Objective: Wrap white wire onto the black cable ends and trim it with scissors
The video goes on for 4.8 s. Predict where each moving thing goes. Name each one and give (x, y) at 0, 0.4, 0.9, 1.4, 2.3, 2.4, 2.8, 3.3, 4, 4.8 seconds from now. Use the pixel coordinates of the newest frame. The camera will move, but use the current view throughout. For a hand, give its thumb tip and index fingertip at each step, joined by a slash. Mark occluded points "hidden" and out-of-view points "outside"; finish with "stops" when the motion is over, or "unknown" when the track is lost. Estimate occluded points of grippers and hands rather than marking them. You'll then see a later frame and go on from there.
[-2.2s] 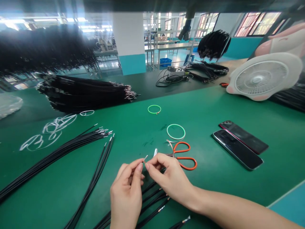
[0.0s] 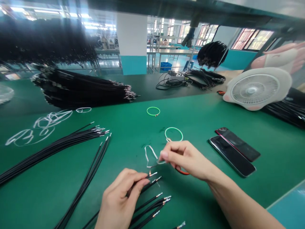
orange-handled scissors: (179, 168) (179, 168) (179, 168) (179, 168) (183, 172) (184, 173) (177, 180) (174, 181) (171, 167) (176, 154)
thin white wire: (152, 155) (148, 165) (145, 169) (143, 172) (147, 169) (148, 170) (146, 171) (148, 172) (139, 160) (139, 160)
black cable: (131, 190) (139, 188) (146, 185) (147, 185) (142, 186) (142, 186) (146, 189) stops
left hand: (146, 179)/(150, 177) (146, 182)/(152, 180) (146, 183)/(151, 188) (147, 178)/(148, 191) (155, 179)/(154, 175) (156, 179)/(155, 176) (157, 182)/(156, 181) (157, 183)/(157, 182) (156, 186)/(154, 184) (154, 179)/(153, 187)
right hand: (160, 152)/(160, 160) (149, 172)/(156, 179) (149, 173)/(156, 181) (152, 174)/(154, 182) (190, 169)/(178, 165) (190, 173)/(173, 164) (171, 191)/(172, 176) (168, 189)/(169, 177) (172, 161)/(163, 158) (155, 184)/(154, 182)

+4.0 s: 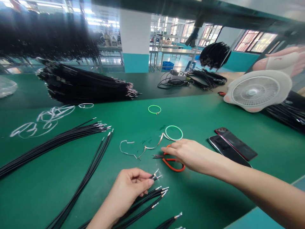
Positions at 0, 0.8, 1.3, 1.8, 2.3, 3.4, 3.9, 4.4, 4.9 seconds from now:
orange-handled scissors: (171, 162) (175, 151) stops
thin white wire: (139, 155) (139, 155) (137, 154) (149, 143) (149, 159) (153, 156) stops
black cable: (145, 183) (145, 183) (138, 181) (127, 196) (127, 196) hidden hidden hidden hidden
black cable: hidden hidden hidden (99, 163) (112, 159) (134, 174) (136, 178) stops
left hand: (155, 180)/(153, 178) (153, 174)/(152, 181) (153, 176)/(158, 172) (93, 162)/(95, 164) (111, 159)/(112, 159) (144, 166)/(144, 161) (144, 167)/(150, 161) (145, 167)/(151, 161) (145, 169)/(152, 157)
right hand: (171, 157)/(162, 154) (154, 177)/(153, 177) (146, 152)/(143, 154) (155, 149)/(157, 152) (148, 162)/(153, 163) (150, 162)/(155, 161) stops

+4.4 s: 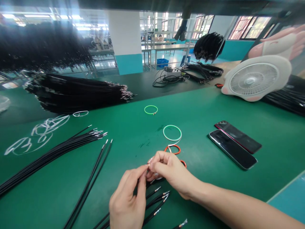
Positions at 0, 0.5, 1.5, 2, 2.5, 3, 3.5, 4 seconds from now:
thin white wire: (151, 162) (151, 162) (147, 167) (148, 165) (148, 165) (143, 167) (142, 168) (141, 168)
black cable: (136, 187) (136, 189) (135, 184) (135, 184) (135, 185) (138, 176) (137, 178) (135, 186)
left hand: (144, 174)/(150, 167) (144, 175)/(150, 162) (143, 171)/(143, 162) (144, 173)/(148, 165) (144, 172)/(148, 163) (144, 168)/(142, 163) (143, 167)/(142, 164) (140, 165)/(142, 165)
right hand: (149, 167)/(154, 166) (149, 166)/(154, 165) (148, 168)/(152, 169) (150, 168)/(152, 168) (151, 168)/(152, 167) (142, 165)/(148, 169) (141, 164)/(147, 170) (140, 167)/(142, 167)

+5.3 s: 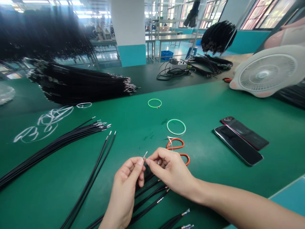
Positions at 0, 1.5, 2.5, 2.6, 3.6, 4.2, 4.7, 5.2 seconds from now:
orange-handled scissors: (176, 149) (176, 149) (176, 149) (176, 149) (176, 149) (176, 149) (184, 164) (177, 165)
thin white wire: (145, 160) (146, 161) (152, 151) (149, 158) (142, 161) (147, 159) stops
black cable: (138, 177) (139, 178) (136, 177) (137, 178) (140, 183) (142, 172) (146, 173) (148, 175)
left hand: (143, 156)/(146, 159) (144, 156)/(147, 165) (153, 167)/(154, 167) (153, 168)/(154, 168) (152, 169)/(156, 174) (156, 164)/(153, 162) (159, 166)/(157, 162) (162, 168)/(161, 166)
right hand: (147, 160)/(147, 165) (147, 161)/(148, 167) (163, 144)/(159, 140) (161, 151)/(165, 161) (154, 161)/(160, 168) (164, 158)/(163, 160) (193, 164)/(177, 159) (173, 170)/(174, 161)

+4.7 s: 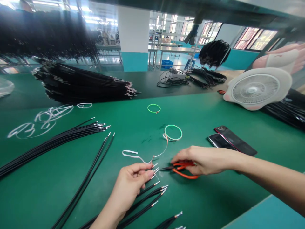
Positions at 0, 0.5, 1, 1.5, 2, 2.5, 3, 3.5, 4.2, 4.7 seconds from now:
orange-handled scissors: (180, 169) (173, 168) (172, 169) (172, 162) (173, 157) (174, 152) stops
thin white wire: (146, 160) (146, 160) (145, 162) (144, 154) (144, 154) (144, 154) (138, 156) (140, 153) (143, 163) (143, 166)
black cable: (142, 176) (144, 178) (144, 179) (144, 178) (142, 182) (143, 182) (143, 188) hidden hidden hidden
black cable: (91, 178) (91, 178) (91, 178) (91, 178) (91, 178) (91, 178) (91, 178) (91, 178) (91, 178) (107, 161)
left hand: (156, 169)/(154, 166) (158, 172)/(157, 170) (159, 172)/(157, 172) (158, 174)/(157, 172) (154, 178)/(156, 178) (153, 173)/(155, 176) (151, 179)/(154, 179) (144, 165)/(148, 163) (138, 162)/(140, 163) (105, 159)/(105, 160)
right hand: (189, 169)/(173, 164) (169, 174)/(170, 165) (167, 176)/(169, 166) (169, 162)/(165, 159) (157, 168)/(163, 171) (157, 178)/(154, 172) (149, 154)/(146, 155) (143, 164)/(146, 166) (142, 163)/(144, 160) (146, 154)/(149, 158)

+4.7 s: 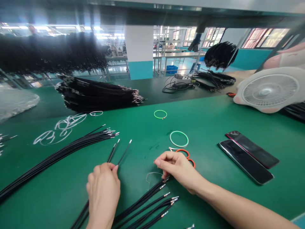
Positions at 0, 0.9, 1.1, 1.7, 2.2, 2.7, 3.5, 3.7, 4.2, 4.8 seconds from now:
thin white wire: (152, 173) (154, 165) (154, 166) (154, 164) (151, 162) (150, 166) (151, 166) (151, 166) (149, 166) (151, 163)
black cable: (117, 167) (143, 179) (143, 180) (144, 182) (141, 177) (143, 174) (141, 178) (142, 178) (143, 183) (144, 179)
left hand: (115, 164)/(115, 166) (148, 170)/(148, 161) (149, 170)/(149, 162) (150, 171)/(154, 161) (149, 164)/(149, 159) (149, 165)/(147, 161) (148, 164)/(148, 163) (149, 164)/(149, 167) (148, 165)/(149, 173) (150, 165)/(149, 169)
right hand: (154, 160)/(157, 165) (154, 161)/(157, 169) (154, 161)/(157, 168) (154, 160)/(156, 167) (152, 162)/(149, 165) (151, 163)/(152, 170) (152, 165)/(152, 170) (152, 164)/(153, 171) (150, 166)/(150, 171) (153, 165)/(154, 172)

